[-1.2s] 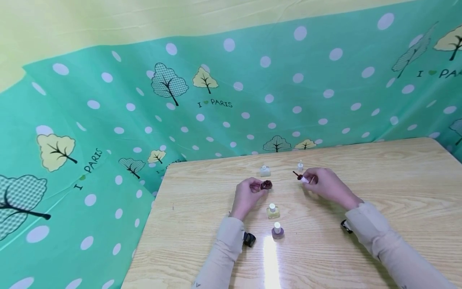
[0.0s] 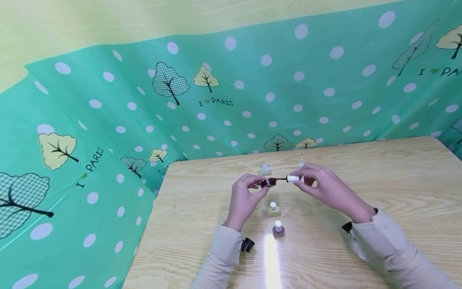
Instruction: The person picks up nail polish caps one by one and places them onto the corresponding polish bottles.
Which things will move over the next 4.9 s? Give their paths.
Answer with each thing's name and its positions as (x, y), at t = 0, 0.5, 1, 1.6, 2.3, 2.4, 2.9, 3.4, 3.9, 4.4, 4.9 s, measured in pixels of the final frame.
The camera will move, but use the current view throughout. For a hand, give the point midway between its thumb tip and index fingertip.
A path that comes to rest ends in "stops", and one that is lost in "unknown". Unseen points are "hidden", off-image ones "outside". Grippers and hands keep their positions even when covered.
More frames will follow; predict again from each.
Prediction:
dark red nail polish bottle: (269, 183) (270, 184) (271, 185) (273, 187) (272, 189) stops
white cap with dark red brush: (292, 179) (286, 181) (285, 183) (286, 185) stops
left hand: (266, 185) (267, 187) (271, 188) (274, 189) (273, 190) (273, 190) (273, 191) (275, 192) stops
right hand: (292, 181) (286, 184) (283, 186) (288, 187) (286, 188) (286, 188) (285, 188) (291, 189) (286, 186) (287, 190) (292, 190)

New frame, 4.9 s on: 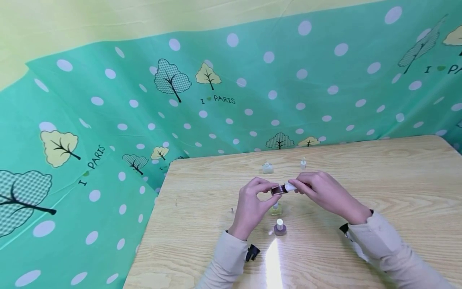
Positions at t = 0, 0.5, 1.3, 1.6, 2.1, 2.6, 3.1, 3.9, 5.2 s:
white cap with dark red brush: (289, 187) (288, 186) (287, 188) (287, 188) (287, 187) (286, 187) (285, 185) (283, 185) (275, 183)
right hand: (294, 189) (289, 188) (291, 191) (290, 190) (287, 190) (287, 189) (286, 187) (282, 187) (293, 185)

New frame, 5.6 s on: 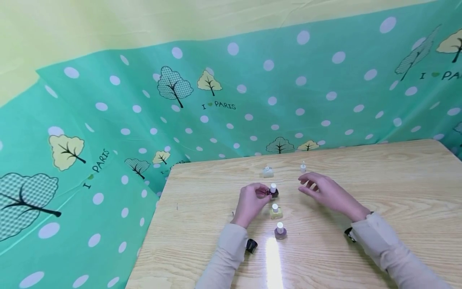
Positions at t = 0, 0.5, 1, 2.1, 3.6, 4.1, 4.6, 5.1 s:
clear nail polish bottle: (268, 173) (268, 173) (268, 173) (268, 173) (262, 172) (261, 175) (264, 179) (265, 183)
white cap with clear brush: (303, 168) (303, 168) (303, 168) (303, 167) (301, 165) (300, 170) (294, 176) (291, 179)
left hand: (269, 195) (269, 197) (263, 194) (262, 175) (259, 176) (259, 177) (262, 180) (264, 185)
right hand: (298, 186) (302, 184) (305, 182) (302, 172) (300, 170) (300, 174) (293, 179) (289, 182)

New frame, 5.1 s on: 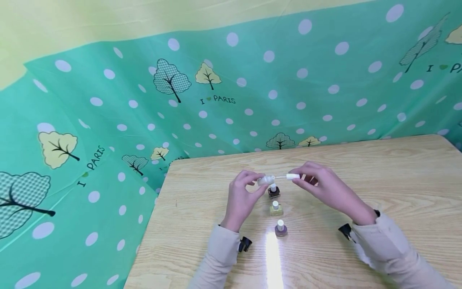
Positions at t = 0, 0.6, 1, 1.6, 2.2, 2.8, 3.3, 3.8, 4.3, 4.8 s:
clear nail polish bottle: (266, 181) (267, 183) (271, 185) (271, 187) (273, 188) stops
white cap with clear brush: (292, 177) (289, 179) (285, 182) (285, 185) (284, 187) stops
left hand: (265, 182) (267, 185) (271, 187) (273, 189) (274, 190) (273, 190) (273, 192) (276, 192) (271, 191) (272, 192)
right hand: (290, 179) (287, 182) (284, 186) (284, 189) (290, 190) (286, 190) (285, 188) (290, 190) (283, 188) (284, 190)

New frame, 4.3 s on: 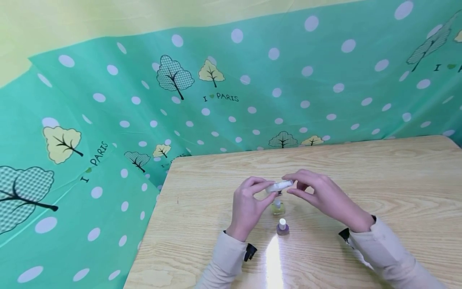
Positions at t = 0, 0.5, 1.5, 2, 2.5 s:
clear nail polish bottle: (273, 188) (273, 190) (272, 188) (270, 188) (264, 194)
white cap with clear brush: (287, 184) (286, 187) (283, 185) (277, 184) (268, 188)
left hand: (274, 190) (275, 191) (273, 189) (268, 190) (261, 196)

